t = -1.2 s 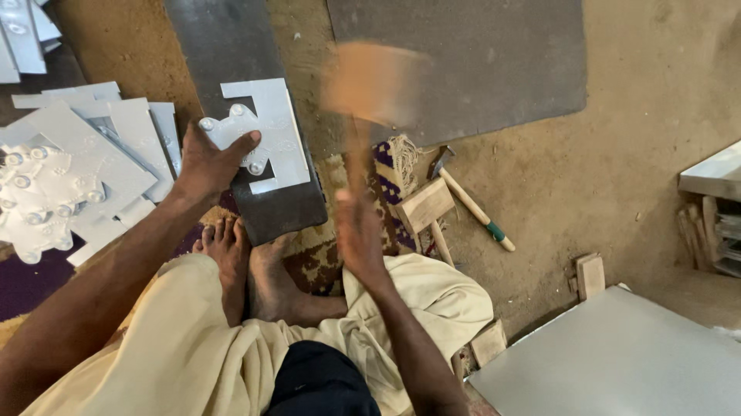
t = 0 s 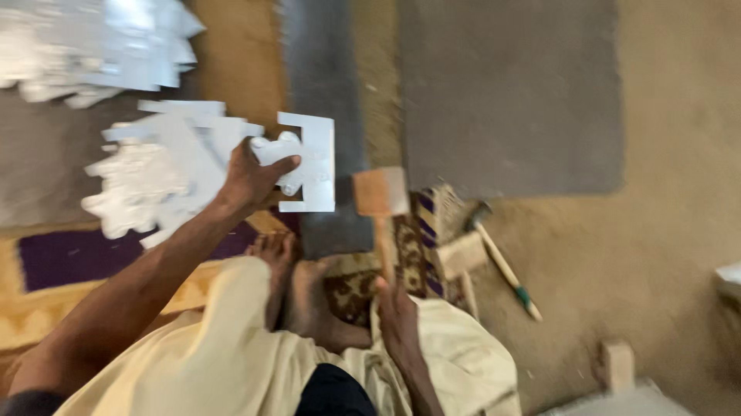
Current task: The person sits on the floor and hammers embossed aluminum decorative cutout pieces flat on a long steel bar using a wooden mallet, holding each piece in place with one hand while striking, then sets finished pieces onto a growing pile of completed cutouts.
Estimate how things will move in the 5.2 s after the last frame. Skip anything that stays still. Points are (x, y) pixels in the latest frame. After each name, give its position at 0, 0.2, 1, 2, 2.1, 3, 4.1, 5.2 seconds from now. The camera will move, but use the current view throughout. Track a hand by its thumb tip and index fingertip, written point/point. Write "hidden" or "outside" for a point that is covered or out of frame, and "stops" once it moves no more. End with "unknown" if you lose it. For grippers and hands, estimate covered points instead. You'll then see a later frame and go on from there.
orange-brown wooden mallet: (382, 214) (378, 213) (377, 216) (380, 217) (382, 213) (396, 181) (411, 137) (456, 194)
embossed aluminum cutout: (301, 162) (204, 100) (150, 77) stops
embossed aluminum cutout: (174, 171) (174, 171) (174, 171) (292, 160) (300, 163) (309, 161) stops
left hand: (296, 152)/(274, 136) (199, 80)/(168, 59) (183, 201)/(132, 151) (263, 148)/(246, 138) (287, 157)/(271, 150) (307, 152)/(289, 133) stops
right hand: (379, 279)/(378, 293) (377, 276)/(375, 290) (374, 279)/(370, 285) (370, 278)/(367, 287) (375, 278)/(369, 291) (388, 268)/(386, 283) (388, 237)/(383, 251) (399, 276)/(396, 295)

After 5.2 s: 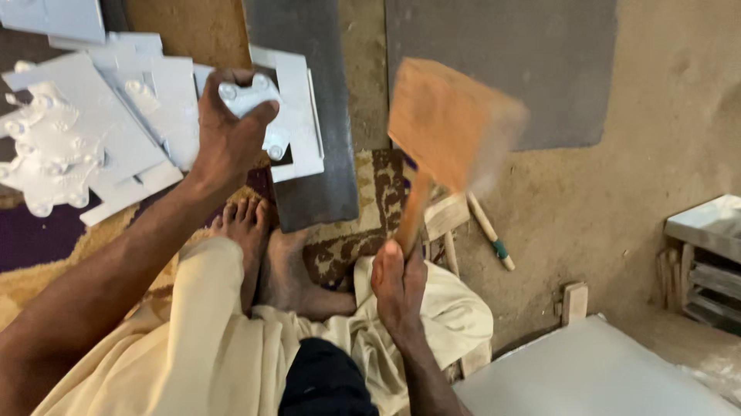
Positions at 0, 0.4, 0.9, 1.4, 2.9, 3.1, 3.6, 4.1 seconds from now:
orange-brown wooden mallet: (442, 150) (442, 165) (356, 118) (403, 111) (508, 137) (358, 102) (393, 82) (405, 147)
left hand: (274, 108)/(252, 84) (275, 109)/(254, 84) (274, 115)/(250, 91) (280, 112)/(252, 89) (283, 108)/(244, 97) (284, 108)/(243, 93) (290, 108)/(248, 87) (288, 107)/(262, 99)
right hand: (383, 239)/(380, 256) (380, 234)/(374, 253) (364, 210)/(364, 227) (371, 208)/(365, 223) (421, 218)/(393, 232) (378, 187)/(360, 207) (380, 187)/(371, 197) (376, 227)/(373, 235)

